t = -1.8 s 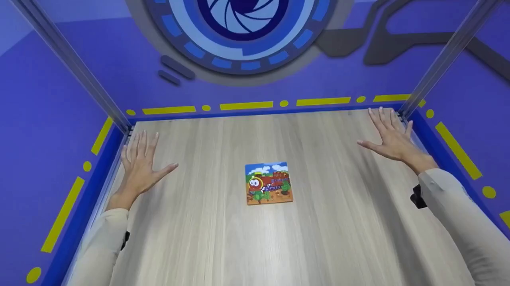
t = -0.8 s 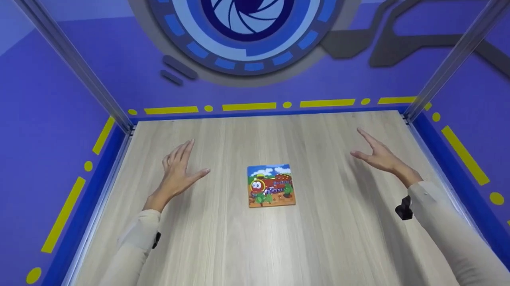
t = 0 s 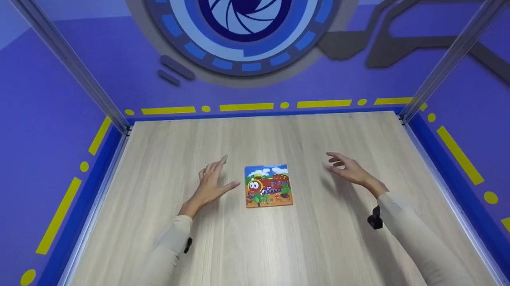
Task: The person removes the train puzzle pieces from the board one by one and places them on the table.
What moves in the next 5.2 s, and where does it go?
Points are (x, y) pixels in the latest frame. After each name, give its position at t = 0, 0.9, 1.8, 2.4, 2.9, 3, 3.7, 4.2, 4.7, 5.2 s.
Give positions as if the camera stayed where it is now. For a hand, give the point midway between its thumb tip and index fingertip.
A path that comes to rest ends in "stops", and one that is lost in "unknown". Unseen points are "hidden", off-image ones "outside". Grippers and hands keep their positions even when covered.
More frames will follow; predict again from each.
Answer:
puzzle piece with cloud and red tab: (280, 173) (280, 173) (280, 173) (281, 172) (281, 172) (281, 172) (280, 169) (297, 164) (327, 167) (342, 172)
left hand: (236, 172) (268, 185) (272, 186) (275, 181) stops
right hand: (330, 164) (293, 171) (284, 176) (284, 175) (283, 174) (283, 173) (285, 170) (303, 165) (333, 168) (347, 175)

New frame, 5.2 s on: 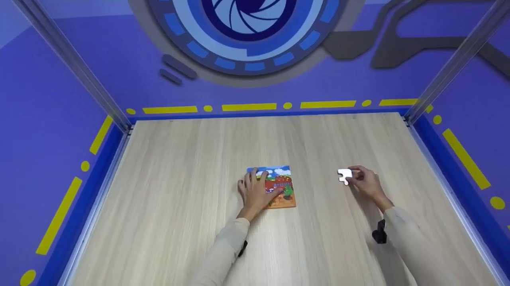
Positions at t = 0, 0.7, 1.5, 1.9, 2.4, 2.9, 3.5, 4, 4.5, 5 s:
left hand: (278, 183) (279, 183) (268, 184) stops
right hand: (351, 177) (352, 175) (323, 169) (289, 178) (277, 179) (275, 178) (275, 176) (275, 175) (275, 175) (287, 173)

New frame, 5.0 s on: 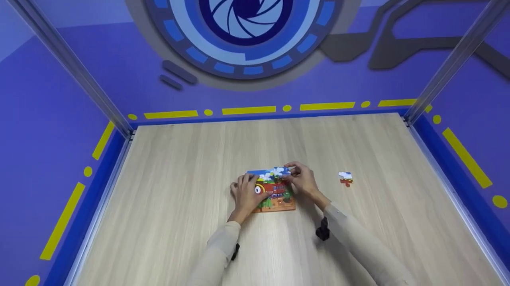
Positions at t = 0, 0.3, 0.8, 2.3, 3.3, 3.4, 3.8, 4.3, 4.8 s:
puzzle piece with blue sky and cloud: (280, 172) (293, 168) (313, 169) (323, 176) stops
left hand: (268, 187) (268, 187) (269, 187) (269, 186) (255, 185) stops
right hand: (287, 175) (301, 171) (321, 172) (329, 173) (275, 180) (271, 181) (265, 181) stops

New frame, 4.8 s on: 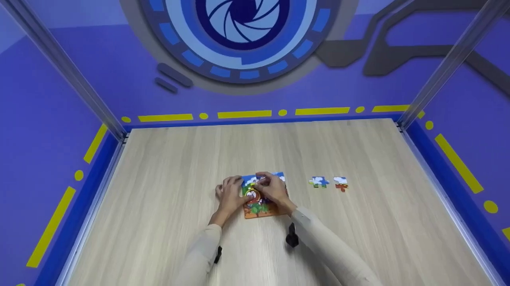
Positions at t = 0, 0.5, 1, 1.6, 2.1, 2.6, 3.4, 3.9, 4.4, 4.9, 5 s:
corner puzzle piece with cloud and greenery: (251, 183) (252, 181) (278, 173) (301, 176) stops
left hand: (252, 191) (252, 190) (252, 191) (252, 190) (252, 190) (252, 190) (271, 199) (277, 201) stops
right hand: (259, 183) (261, 181) (284, 174) (308, 176) (307, 180) (307, 181) (287, 192) stops

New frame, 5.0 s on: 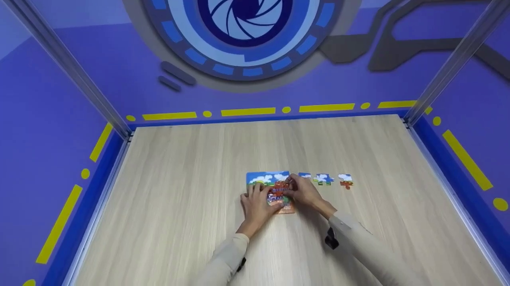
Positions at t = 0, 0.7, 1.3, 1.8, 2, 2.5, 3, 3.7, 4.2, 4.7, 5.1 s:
puzzle piece with red carriage and cactus: (281, 190) (287, 191) (324, 185) (346, 191) (348, 195) stops
left hand: (280, 197) (280, 198) (280, 198) (281, 198) (281, 198) (281, 198) (281, 198) (271, 196) (265, 199) stops
right hand: (288, 190) (297, 187) (331, 183) (354, 190) (356, 194) (357, 196) (356, 200) (358, 198) (343, 196) (310, 197) (290, 191)

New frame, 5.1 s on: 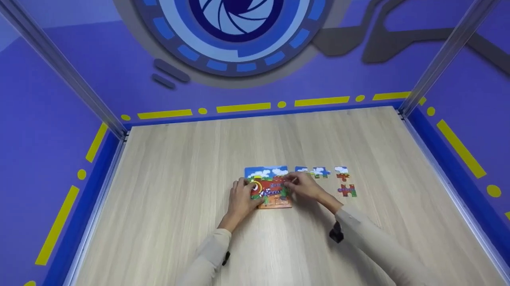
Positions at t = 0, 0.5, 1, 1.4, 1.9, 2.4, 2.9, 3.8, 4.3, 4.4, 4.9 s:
puzzle piece with red train body and wheels: (267, 188) (267, 188) (267, 188) (267, 188) (268, 188) (267, 187) (269, 187) (296, 186) (313, 188) (316, 189) (323, 191)
right hand: (287, 185) (272, 186) (270, 188) (272, 188) (273, 189) (273, 188) (274, 188) (303, 188) (320, 189) (323, 190) (330, 193)

